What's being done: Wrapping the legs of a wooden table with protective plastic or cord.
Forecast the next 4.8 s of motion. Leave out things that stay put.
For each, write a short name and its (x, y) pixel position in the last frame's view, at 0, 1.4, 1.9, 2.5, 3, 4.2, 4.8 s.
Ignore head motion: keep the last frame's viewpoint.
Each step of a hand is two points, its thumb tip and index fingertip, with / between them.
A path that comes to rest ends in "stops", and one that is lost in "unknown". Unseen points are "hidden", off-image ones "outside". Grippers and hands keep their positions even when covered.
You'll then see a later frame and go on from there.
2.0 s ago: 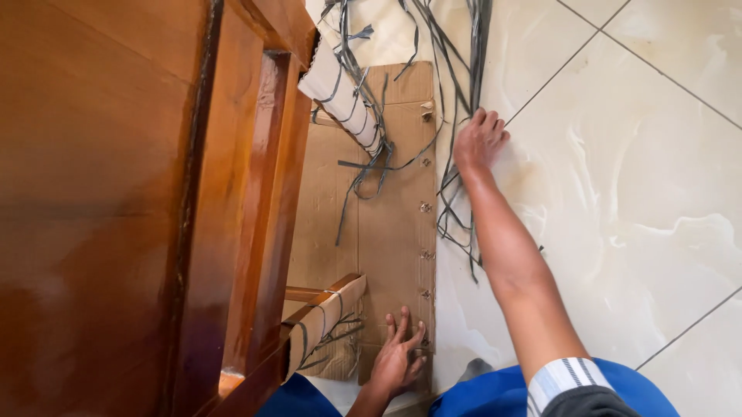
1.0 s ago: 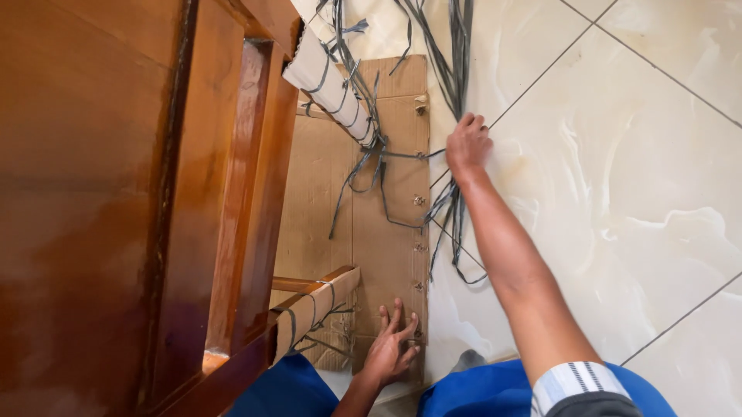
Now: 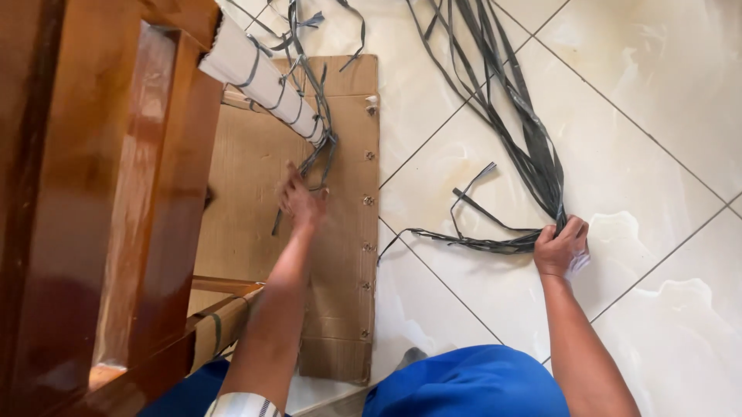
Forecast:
bundle of long dark plastic straps: (536, 156) (544, 141) (545, 147) (584, 204) stops
single long dark plastic strap: (321, 110) (503, 169) stops
tangle of short dark plastic strips: hidden hidden hidden outside outside outside (418, 125)
left hand: (325, 193)/(289, 164) (436, 199)/(441, 181) (418, 160)/(413, 132) (408, 167)/(402, 137) (404, 175)/(401, 155) (404, 171)/(398, 151) (412, 180)/(406, 160)
right hand: (555, 228)/(565, 219) (560, 240)/(566, 246) (552, 269)/(580, 253) (393, 56)/(408, 33) outside (340, 10)/(341, 13) (456, 175)/(448, 159)

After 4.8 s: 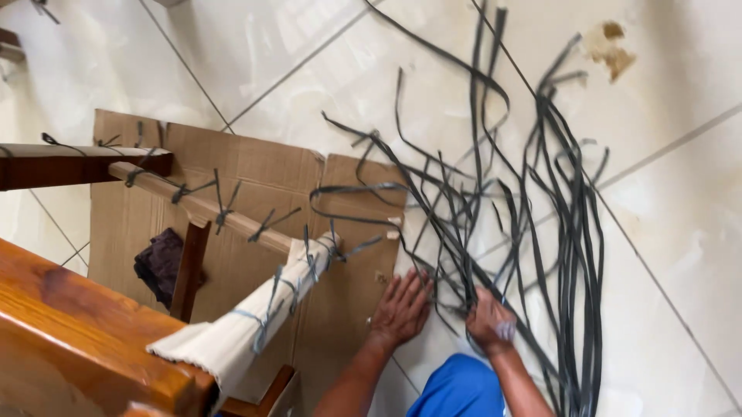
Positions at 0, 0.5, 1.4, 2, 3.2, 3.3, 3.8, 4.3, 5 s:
tangle of short dark plastic strips: (464, 237) (475, 260) (389, 376) (387, 397) stops
left hand: (428, 303)/(431, 279) (433, 319)/(440, 303) (367, 376)/(368, 356) (366, 372)/(363, 351) outside/(372, 407) outside outside outside outside/(263, 410)
right hand: (480, 302)/(479, 285) (484, 319)/(490, 302) outside (469, 250)/(474, 244) outside outside outside outside outside

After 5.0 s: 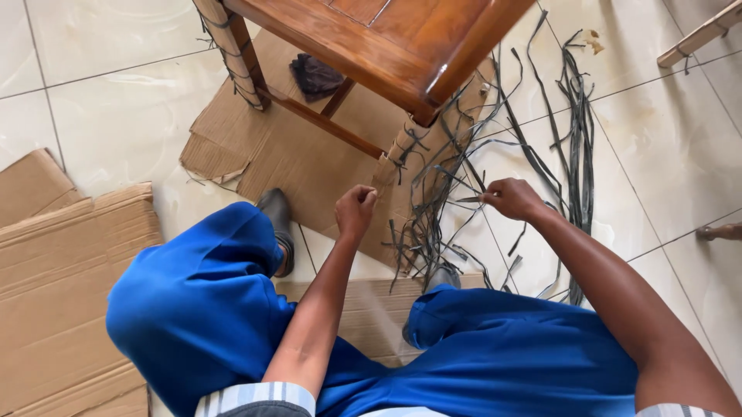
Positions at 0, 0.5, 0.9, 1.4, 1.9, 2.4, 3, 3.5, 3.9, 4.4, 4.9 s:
short dark plastic tie strip: (464, 200) (432, 167) (379, 175) (392, 180) (396, 173) (400, 180) (400, 187) (404, 180) (405, 178) (402, 184) (400, 186)
left hand: (374, 195)/(373, 192) (368, 170)/(366, 165) (372, 165)/(376, 170) (367, 172)/(366, 175) (380, 172)/(377, 169) (396, 180)/(393, 178) (402, 186)/(400, 186) (404, 193)/(402, 191) (402, 191)/(402, 186) (396, 195)/(398, 195) (397, 197)/(398, 198)
right hand: (483, 198)/(483, 200) (434, 150)/(435, 150) (396, 181)/(387, 163) (420, 185)/(422, 191) (414, 176)/(411, 176) (407, 188)/(403, 187) (399, 198)/(394, 195) (406, 174)/(409, 174) (409, 172)/(411, 170) (407, 181)/(404, 176) (406, 184)/(403, 180)

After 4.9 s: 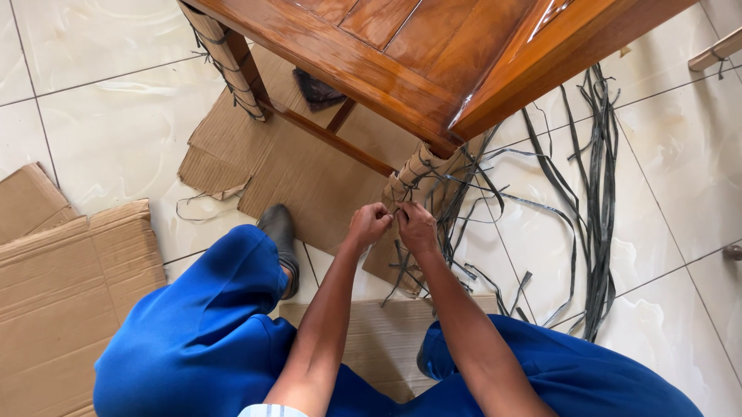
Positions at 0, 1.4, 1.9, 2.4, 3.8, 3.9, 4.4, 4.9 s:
short dark plastic tie strip: (393, 208) (395, 208) (392, 213) (392, 212) (397, 203) (398, 203) (399, 199) (399, 194)
left hand: (390, 219)/(390, 220) (390, 201)/(391, 207) (390, 218)/(393, 207) (390, 216)/(388, 214) (377, 215)/(377, 214) stops
right hand: (399, 209)/(396, 204) (398, 212)/(399, 208) (399, 214)/(394, 210) (399, 220)/(393, 213) (416, 204)/(420, 204) (419, 201)/(422, 201) (421, 195)/(419, 194) (421, 191)/(419, 188)

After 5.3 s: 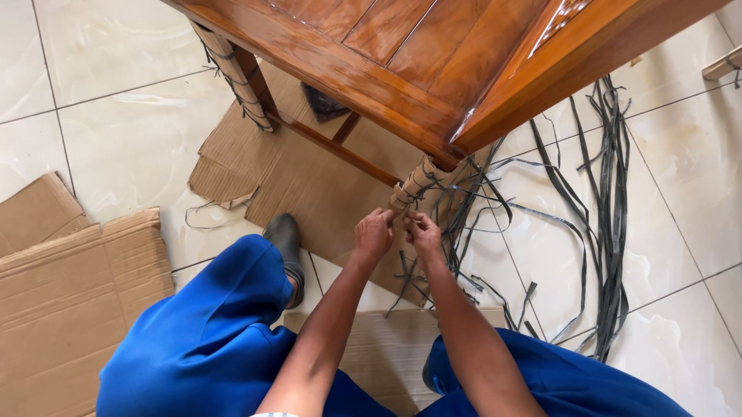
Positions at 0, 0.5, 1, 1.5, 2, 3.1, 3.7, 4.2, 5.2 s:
short dark plastic tie strip: (402, 212) (400, 211) (399, 208) (400, 211) (402, 210) (397, 210) (398, 210) (404, 209) (404, 185)
left hand: (388, 224)/(393, 221) (396, 222)/(397, 219) (397, 211)/(398, 211) (398, 212)/(397, 215) (398, 214)/(398, 215) (394, 215)/(393, 209) (390, 214)/(394, 211) (391, 210)/(392, 208) (393, 238)/(396, 233)
right hand: (406, 218)/(406, 214) (405, 213)/(404, 207) (405, 214)/(403, 209) (405, 219)/(404, 212) (407, 214)/(412, 212) (403, 216)/(400, 211) (404, 219)/(405, 215) (419, 214)/(423, 215) (411, 269)/(415, 264)

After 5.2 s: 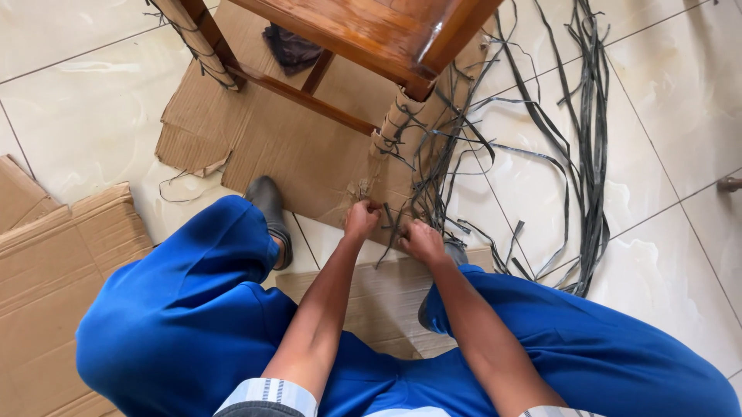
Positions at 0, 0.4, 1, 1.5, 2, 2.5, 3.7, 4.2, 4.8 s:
short dark plastic tie strip: (388, 215) (394, 210) (387, 203) (387, 198) (409, 182) (368, 136) (383, 183) (379, 195) (380, 188)
left hand: (378, 212)/(382, 207) (393, 210)/(392, 214) (358, 184)/(358, 188) (371, 189)/(371, 189) (364, 180)/(357, 169) (368, 179)/(369, 168) (381, 181)/(380, 176) (381, 183)/(379, 184) (383, 188)/(379, 187)
right hand: (400, 241)/(403, 236) (398, 215)/(397, 215) (419, 217)/(422, 221) (404, 204)/(404, 209) (416, 182)/(412, 183) (406, 167)/(406, 167) (390, 185)/(390, 185) (377, 206)/(374, 203) (378, 178)/(384, 178)

